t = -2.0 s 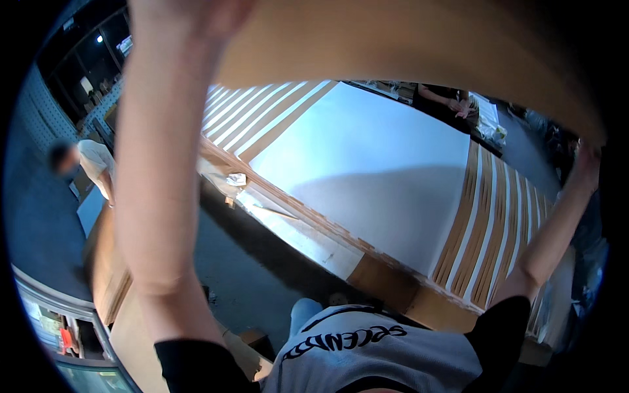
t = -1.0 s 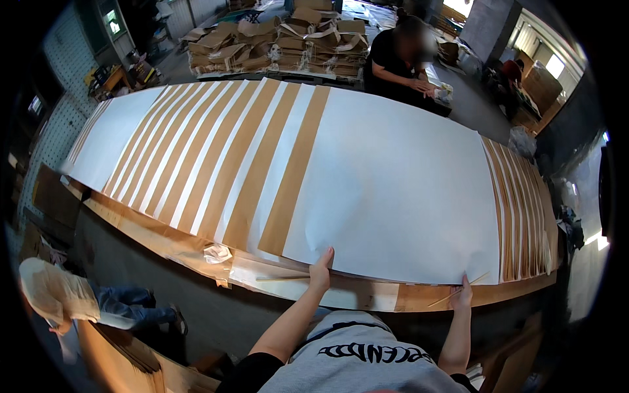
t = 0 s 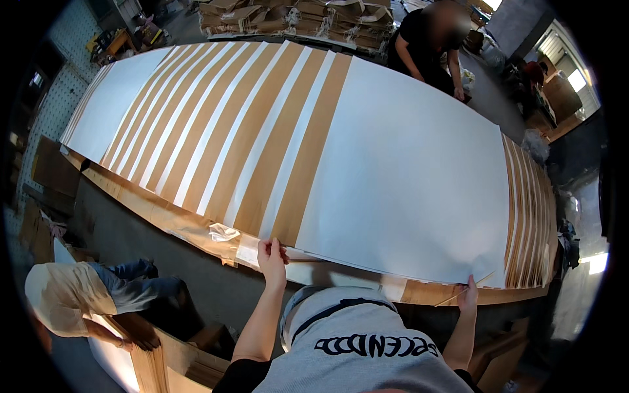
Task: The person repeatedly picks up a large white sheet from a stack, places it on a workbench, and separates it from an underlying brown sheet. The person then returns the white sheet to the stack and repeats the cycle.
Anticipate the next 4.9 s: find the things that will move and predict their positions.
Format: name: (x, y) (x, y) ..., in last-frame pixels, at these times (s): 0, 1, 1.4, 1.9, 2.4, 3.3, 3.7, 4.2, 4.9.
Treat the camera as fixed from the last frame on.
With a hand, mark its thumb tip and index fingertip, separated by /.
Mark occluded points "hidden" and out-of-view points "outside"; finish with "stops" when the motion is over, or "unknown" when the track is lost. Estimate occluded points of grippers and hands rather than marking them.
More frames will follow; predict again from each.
white and brown paper sheet bundle: (403, 165) (393, 183) (391, 191) (401, 189) (411, 189) (432, 173) (432, 173) hidden hidden
thin wooden stick: (464, 290) (464, 290) (455, 296) (461, 291) (462, 292) (435, 349) (448, 365) (494, 344) (524, 341)
left hand: (274, 240)/(276, 244) (274, 239)/(276, 247) (325, 257)/(320, 253) (333, 259)/(334, 257) (327, 259)/(327, 257) (399, 295)/(403, 295) (451, 315)/(451, 318) (507, 328)/(506, 329) (532, 326)/(530, 326)
right hand: (473, 276)/(468, 272) (474, 275)/(470, 271) (467, 277)/(463, 274) (467, 277)/(460, 275) (466, 280)/(458, 285) (435, 342)/(431, 343) (452, 358)/(449, 359) (494, 347)/(491, 346) (528, 338)/(527, 337)

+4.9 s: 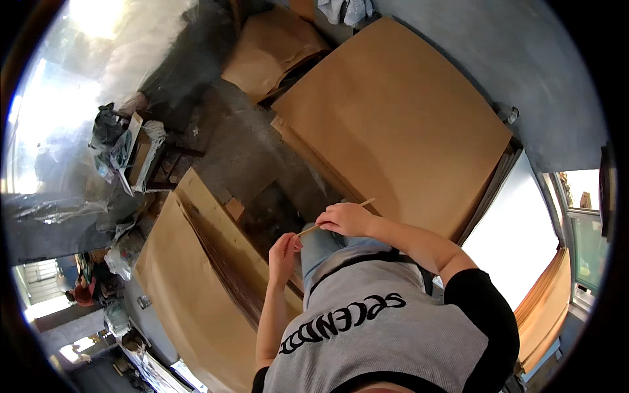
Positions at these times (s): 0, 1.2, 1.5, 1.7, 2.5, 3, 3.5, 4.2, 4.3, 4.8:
thin wooden stick: (334, 218) (370, 85) (367, 88) (369, 90) (367, 94) (355, 92) (371, 103) (442, 228) (438, 233) (413, 236)
large brown paper sheets: (393, 128) (393, 128) (403, 116) (404, 118) (404, 121) (405, 131) (391, 145) (388, 152) (386, 155) (392, 154)
left hand: (295, 239)/(300, 239) (259, 128)/(261, 130) (254, 124)/(256, 125) (256, 123)/(259, 125) (317, 98)/(318, 98) (315, 115)/(313, 120) (310, 109)/(312, 117) (335, 159)/(335, 168) (331, 160)/(331, 168) (324, 159)/(325, 167)
right hand: (326, 228)/(324, 225) (374, 94)/(368, 86) (369, 94)/(366, 86) (374, 100)/(370, 91) (366, 104)/(365, 95) (360, 107)/(358, 99) (374, 120)/(377, 111) (440, 236)/(440, 234) (439, 243)/(439, 240) (416, 248)/(416, 243)

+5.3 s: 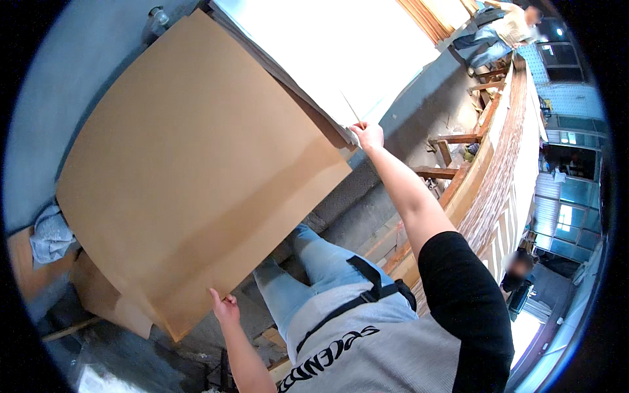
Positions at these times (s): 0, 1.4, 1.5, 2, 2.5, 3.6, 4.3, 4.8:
thin wooden stick: (357, 118) (155, 247) (174, 297) (210, 289) (343, 182) (356, 162) (362, 177) (351, 186)
large brown paper sheets: (197, 167) (138, 207) (119, 215) (135, 278) (132, 278) (145, 276) (152, 285) (130, 281)
large white paper sheet: (339, 49) (161, 240) (147, 272) (135, 255) (186, 213) (169, 251) (177, 267) (190, 230)
left hand: (209, 290)/(217, 285) (230, 275)/(238, 271) (233, 275)/(240, 270) (232, 279)/(240, 277) (223, 285)/(232, 282) (206, 307)/(210, 309) (207, 308)/(211, 311) (202, 315)/(207, 317)
right hand: (350, 129)/(353, 129) (182, 262)/(189, 252) (184, 299)/(186, 289) (217, 295)/(231, 288) (331, 183)/(323, 183) (340, 151)/(340, 155) (343, 165)/(344, 170) (338, 178)/(336, 182)

